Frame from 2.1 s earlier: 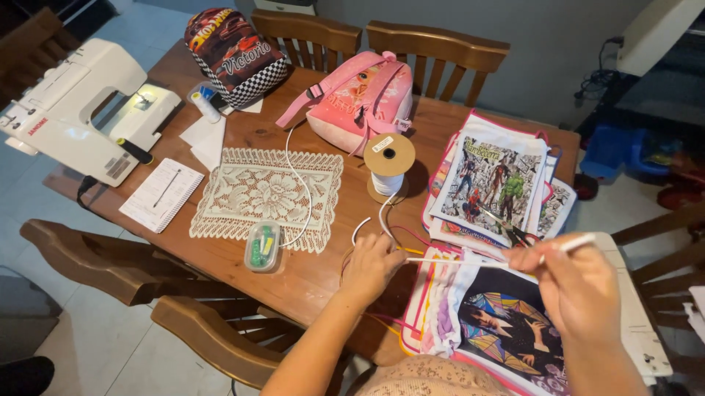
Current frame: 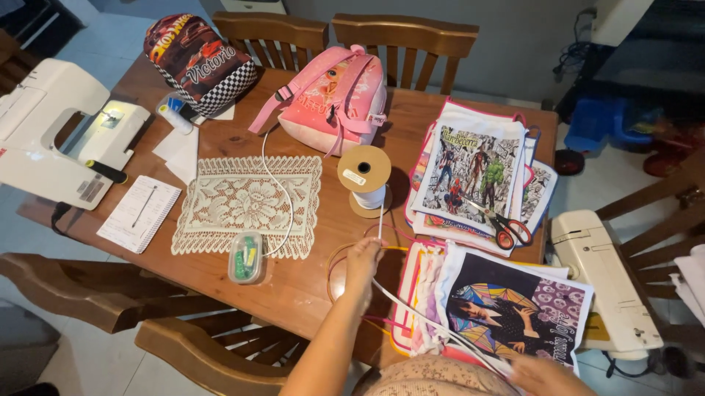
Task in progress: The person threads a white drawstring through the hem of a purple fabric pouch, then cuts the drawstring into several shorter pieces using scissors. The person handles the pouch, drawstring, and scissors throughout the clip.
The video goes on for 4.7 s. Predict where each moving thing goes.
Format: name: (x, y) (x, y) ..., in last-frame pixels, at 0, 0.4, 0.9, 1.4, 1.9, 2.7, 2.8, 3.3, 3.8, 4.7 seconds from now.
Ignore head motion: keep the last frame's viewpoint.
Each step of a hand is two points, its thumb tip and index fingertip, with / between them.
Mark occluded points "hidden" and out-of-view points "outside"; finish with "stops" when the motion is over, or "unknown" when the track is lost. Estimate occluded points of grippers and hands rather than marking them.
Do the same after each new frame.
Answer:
white drawstring cord: (435, 327) (416, 324) (404, 328) (349, 253) (400, 294) (382, 285) (375, 305) (391, 254) (393, 259) (391, 230)
black and orange scissors: (501, 224) (501, 224) (501, 224) (501, 224) (501, 224) (491, 215) (495, 220) (481, 258) (446, 323) (488, 291)
cardboard spool of white cord: (366, 178) (367, 190) (367, 190) (367, 190) (367, 190) (377, 204) (371, 212) (372, 231) stops
left hand: (377, 244)/(386, 243) (397, 283)/(405, 287) (392, 283)/(401, 285) (260, 159)/(272, 163) (279, 201)/(272, 171) (370, 322)/(386, 338) (355, 339)/(375, 353) (389, 260)/(404, 268) (390, 268)/(406, 264) (337, 108)/(360, 123)
right hand: (495, 368)/(513, 373) (411, 285)/(401, 273) (397, 284)/(389, 276) (416, 284)/(417, 282) (412, 297)/(413, 296) (494, 233)/(500, 221) (501, 233)/(508, 221) (498, 278)/(473, 281) (493, 348)/(445, 344) (495, 311)/(505, 305)

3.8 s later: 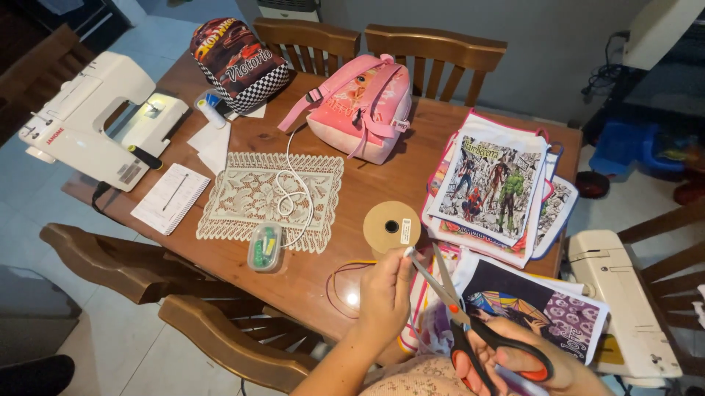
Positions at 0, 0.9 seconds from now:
white drawstring cord: (410, 254) (411, 224)
black and orange scissors: (458, 317) (500, 301)
left hand: (407, 261)/(422, 260) (370, 105)/(389, 121)
right hand: (503, 346)/(455, 344) (506, 323)/(517, 318)

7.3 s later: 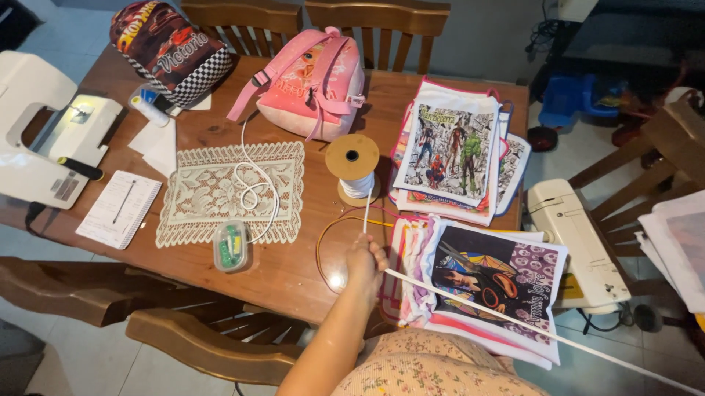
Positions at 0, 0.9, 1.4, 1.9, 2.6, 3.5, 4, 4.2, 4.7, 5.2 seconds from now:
white drawstring cord: (441, 294) (409, 275) (423, 259) (414, 250) (381, 270) (316, 274) (231, 319) (238, 315) (317, 290) (323, 287)
left hand: (361, 234)/(368, 239) (380, 240)/(389, 242) (421, 265)/(431, 261) (410, 249)/(429, 239) (360, 233)/(373, 246) (166, 270)/(174, 292) outside outside (349, 278)/(370, 263) (385, 280)/(395, 280)
right hand: (669, 361)/(645, 364) (413, 287)/(425, 298) (442, 265)/(443, 283) (419, 272)/(424, 277) (401, 290)/(401, 272) (412, 268)/(398, 253) (393, 250)/(384, 242) (396, 242)/(390, 236) (382, 291)/(379, 289) (393, 283)/(390, 280)

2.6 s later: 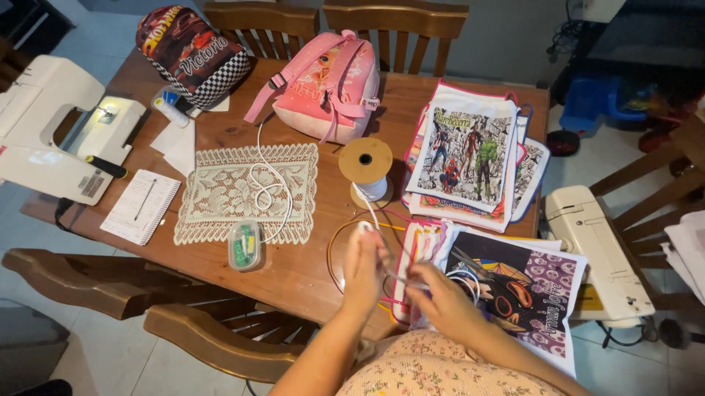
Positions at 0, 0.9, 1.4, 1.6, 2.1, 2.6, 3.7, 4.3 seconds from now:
white drawstring cord: (391, 273) (326, 275) (243, 316) (250, 312) (327, 291) (333, 288) (328, 284) (313, 285)
left hand: (371, 236)/(384, 248) (182, 266)/(189, 287) outside outside (359, 280)/(381, 266) (395, 283)/(405, 284) (372, 274)/(385, 282) (206, 283)/(220, 290)
right hand: (411, 294)/(412, 276) (423, 272)/(409, 257) (405, 253)/(395, 245) (407, 245)/(401, 239) (392, 294)/(389, 292) (404, 287)/(401, 284) (376, 287)/(371, 274) (382, 270)/(374, 266)

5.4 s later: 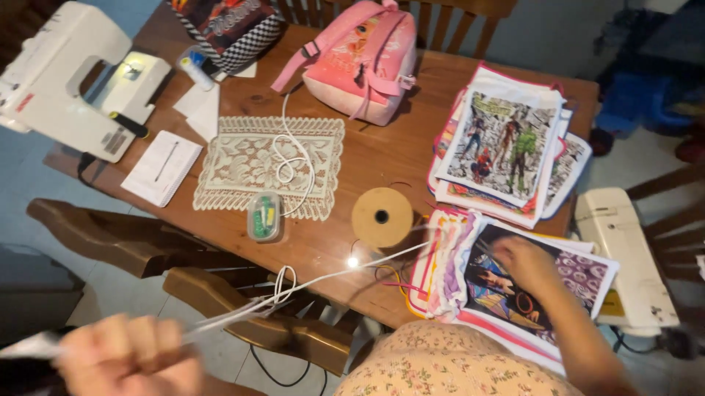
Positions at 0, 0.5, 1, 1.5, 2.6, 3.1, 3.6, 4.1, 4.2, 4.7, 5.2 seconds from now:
white drawstring cord: (270, 300) (381, 222) (408, 194) (418, 217) (408, 213) (403, 259) (305, 263) (319, 263) (348, 264) (364, 281) (365, 275)
black and orange scissors: (493, 255) (531, 277) (557, 302) (512, 363) (511, 277) (528, 300) stops
left hand: (92, 338)/(111, 368) (375, 227)/(388, 238) (400, 199)/(408, 213) (411, 228)/(415, 231) (405, 221)/(414, 239) (353, 207)/(361, 221) (95, 299)/(103, 302) (154, 288)/(149, 293) (239, 258)/(238, 263) (420, 258)/(430, 268) (429, 267)/(435, 279)
right hand: (494, 257)/(492, 251) (521, 295)/(535, 284) (507, 299)/(495, 290) (497, 316)/(447, 333) (515, 298)/(521, 289) (425, 255)/(406, 256) (439, 224)/(425, 219) (452, 216)/(445, 212) (456, 217)/(449, 215) (429, 281)/(427, 278) (443, 265)/(440, 259)

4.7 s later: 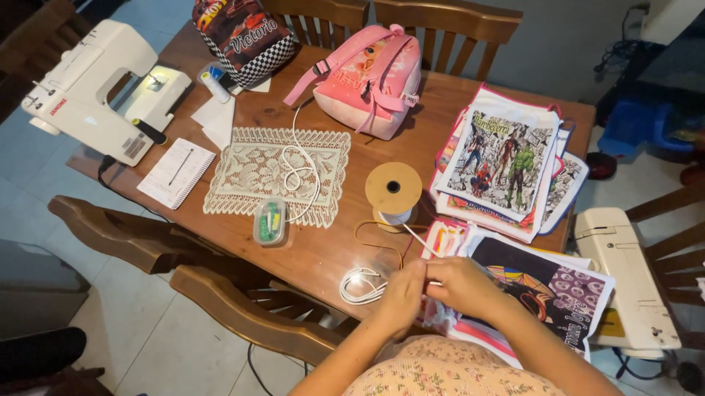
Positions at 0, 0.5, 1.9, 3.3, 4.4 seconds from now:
black and orange scissors: (520, 297) (520, 297) (508, 285) (480, 292) (478, 277)
left hand: (419, 264)/(428, 276) (427, 273)/(433, 286) (405, 249)/(413, 264) (416, 244)/(422, 239) (439, 267)/(436, 268)
right hand: (427, 289)/(426, 286) (441, 273)/(438, 267) (515, 306)/(520, 299) (521, 330)/(458, 345) (475, 296)/(481, 321)

